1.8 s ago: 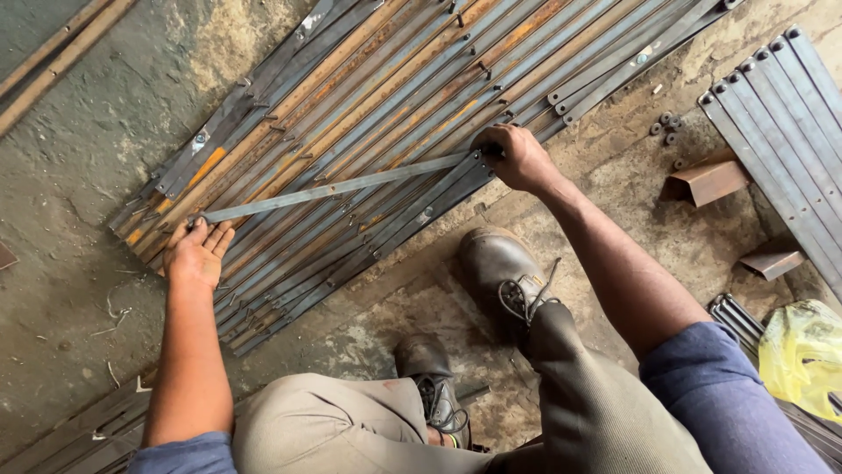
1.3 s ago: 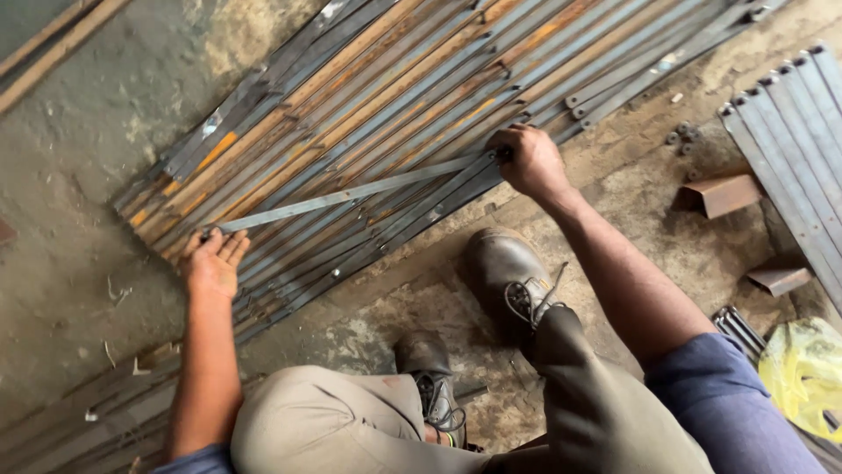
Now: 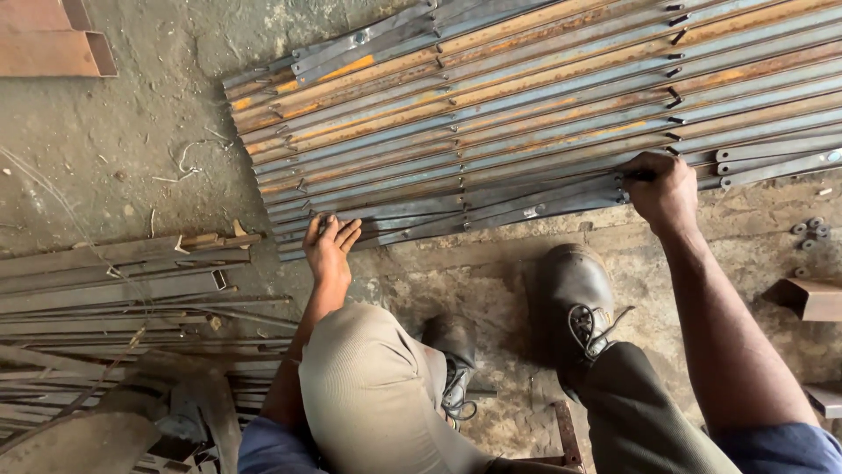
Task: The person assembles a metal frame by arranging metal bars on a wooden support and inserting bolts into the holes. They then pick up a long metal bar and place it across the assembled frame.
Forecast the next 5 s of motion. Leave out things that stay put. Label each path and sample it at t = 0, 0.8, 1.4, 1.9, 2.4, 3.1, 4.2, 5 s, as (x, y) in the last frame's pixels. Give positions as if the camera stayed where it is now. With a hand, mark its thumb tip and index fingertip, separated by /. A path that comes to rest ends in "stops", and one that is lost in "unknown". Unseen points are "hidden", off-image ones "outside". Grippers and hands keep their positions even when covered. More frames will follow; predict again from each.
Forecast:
flat steel bar with holes: (471, 198) (471, 192) (461, 192) (461, 195) (463, 196) (489, 183) (495, 251) (495, 251)
left hand: (332, 217)/(333, 215) (336, 211)/(338, 209) (335, 210)/(336, 209) (335, 204)/(336, 203) (337, 206)/(337, 205) (359, 196)/(346, 191) (372, 241)/(371, 229) (284, 334)/(283, 309)
right hand: (628, 177)/(622, 165) (511, 167)/(499, 154) (431, 157)/(455, 168) (443, 171)/(451, 163) (449, 169)/(435, 159) (594, 148)/(581, 139) (782, 448)/(780, 429) outside

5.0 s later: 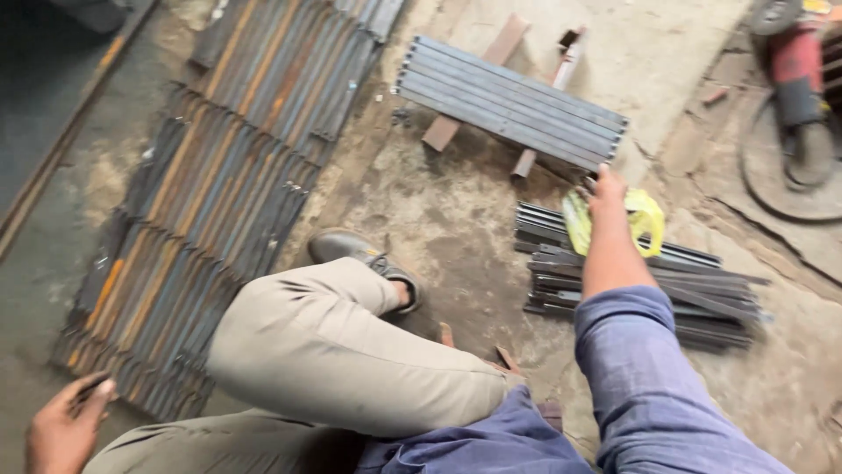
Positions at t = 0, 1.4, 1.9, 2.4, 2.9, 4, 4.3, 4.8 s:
flat steel bar with holes: (500, 129) (500, 129) (500, 129) (500, 129) (535, 113) (521, 127) (466, 125) (453, 139)
left hand: (109, 381)/(109, 374) (156, 293)/(145, 282) (209, 228)/(196, 207) (421, 102)/(420, 75) (423, 77)/(431, 68) (422, 98)/(419, 84) (354, 109)/(351, 106) (331, 146)/(331, 147)
right hand: (604, 157)/(605, 158) (609, 225)/(628, 209) (601, 169)/(616, 147) (644, 162)/(664, 155) (636, 155)/(648, 154) (630, 165)/(625, 168) (580, 148)/(575, 145) (564, 132)/(564, 134)

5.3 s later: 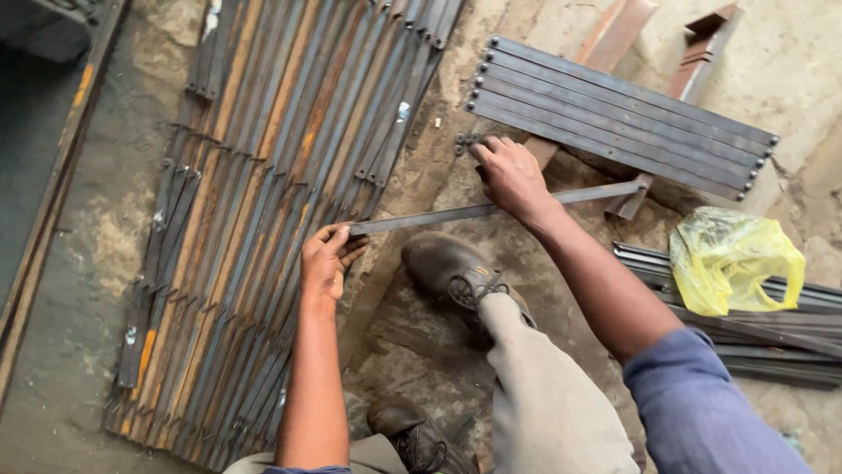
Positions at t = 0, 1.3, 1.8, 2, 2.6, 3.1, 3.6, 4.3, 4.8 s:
flat steel bar with holes: (491, 209) (477, 208) (472, 212) (469, 213) (369, 191) (145, 237) (160, 264) (187, 294) (166, 260)
left hand: (344, 228)/(350, 227) (332, 224)/(344, 220) (329, 242)/(335, 235) (327, 245)/(333, 239) (242, 228)/(248, 222) (121, 312)/(119, 306) (139, 306)/(134, 301) (130, 306)/(126, 306) (145, 296)/(133, 292)
right hand: (484, 171)/(482, 157) (407, 186)/(405, 181) (632, 195)/(646, 173) (620, 183)/(626, 168) (547, 132)/(550, 124) (238, 109)/(237, 106) (244, 181)/(242, 178) (311, 250)/(306, 246) (259, 191)/(252, 186)

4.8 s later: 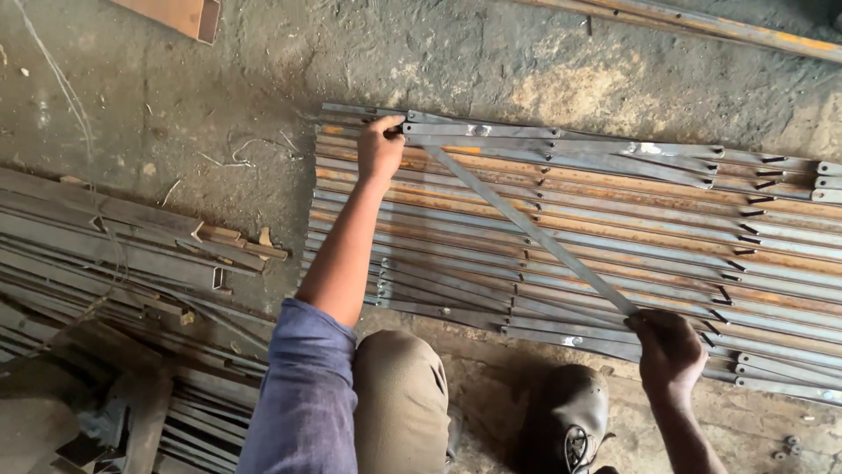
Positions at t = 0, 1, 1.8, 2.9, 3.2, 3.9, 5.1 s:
flat steel bar with holes: (524, 224) (526, 211) (511, 193) (506, 183) (503, 180) (501, 178) hidden
left hand: (400, 134)/(402, 117) (399, 111)/(402, 109) (470, 187)/(459, 180) (527, 234)/(492, 188) (525, 231)/(490, 187) (516, 221)/(494, 197) (510, 219)/(498, 199)
right hand: (636, 323)/(643, 318) (635, 306)/(641, 302) (634, 251)/(640, 245) (639, 211)/(645, 205) (636, 211)/(642, 203) (629, 205)/(636, 202) (638, 284)/(653, 271)

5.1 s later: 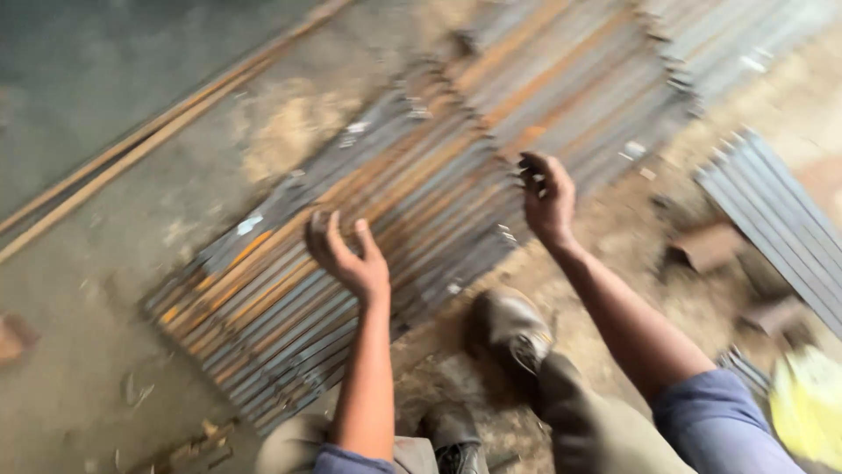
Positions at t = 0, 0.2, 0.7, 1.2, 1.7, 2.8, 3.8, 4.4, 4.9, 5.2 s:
flat steel bar with holes: (763, 248) (763, 248) (763, 248) (793, 266) (731, 273) (565, 222) (593, 238) (566, 222) (543, 222) (542, 225)
left hand: (360, 218)/(336, 212) (393, 211)/(372, 202) (353, 231)/(333, 227) (439, 189)/(417, 171) (604, 211)/(636, 178) (448, 158)/(432, 154) (622, 189)/(626, 188) (430, 159)/(426, 159) (415, 154)/(415, 155) (416, 155)/(412, 153)
right hand: (528, 171)/(526, 152) (613, 229)/(621, 214) (811, 321)/(792, 334) (815, 344)/(804, 328) (810, 333)/(805, 317) (645, 287)/(636, 289) (637, 303)/(637, 296) (645, 287)/(649, 281) (654, 275)/(656, 269) (662, 277)/(663, 269)

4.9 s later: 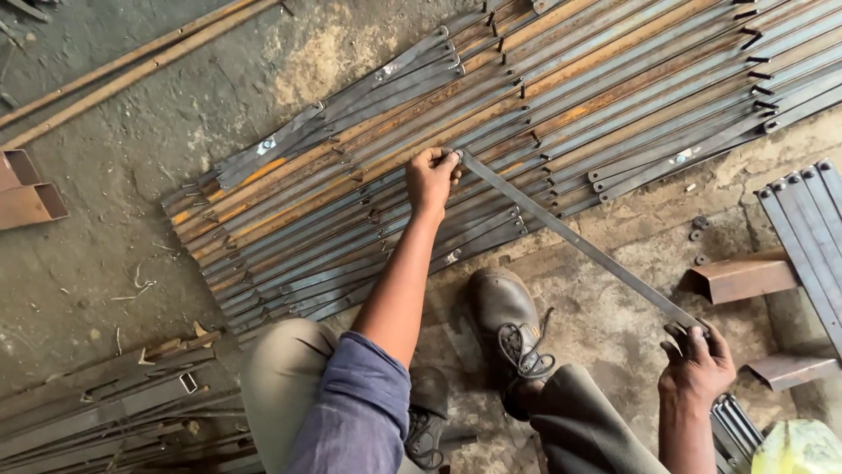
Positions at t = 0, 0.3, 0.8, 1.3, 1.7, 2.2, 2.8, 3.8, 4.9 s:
flat steel bar with holes: (578, 241) (580, 244) (562, 219) (513, 215) (523, 204) (541, 204) (553, 206) (522, 217) (550, 207)
small dark bolt: hidden hidden hidden (235, 174) (235, 174) (263, 170) (297, 165) hidden hidden
left hand: (456, 154)/(455, 155) (456, 154)/(452, 151) (389, 143)/(390, 131) (283, 156)/(278, 147) (284, 167)/(287, 159) (337, 159)/(337, 151) (364, 156)/(370, 151) (378, 182)/(389, 162) (319, 183)/(318, 174)
right hand: (696, 329)/(700, 322) (705, 332)/(708, 325) (699, 296)/(690, 293) (654, 261)/(651, 263) (662, 260)/(658, 260) (682, 255)/(673, 248) (691, 268)/(684, 267) (681, 269)/(674, 264) (693, 260)/(690, 253)

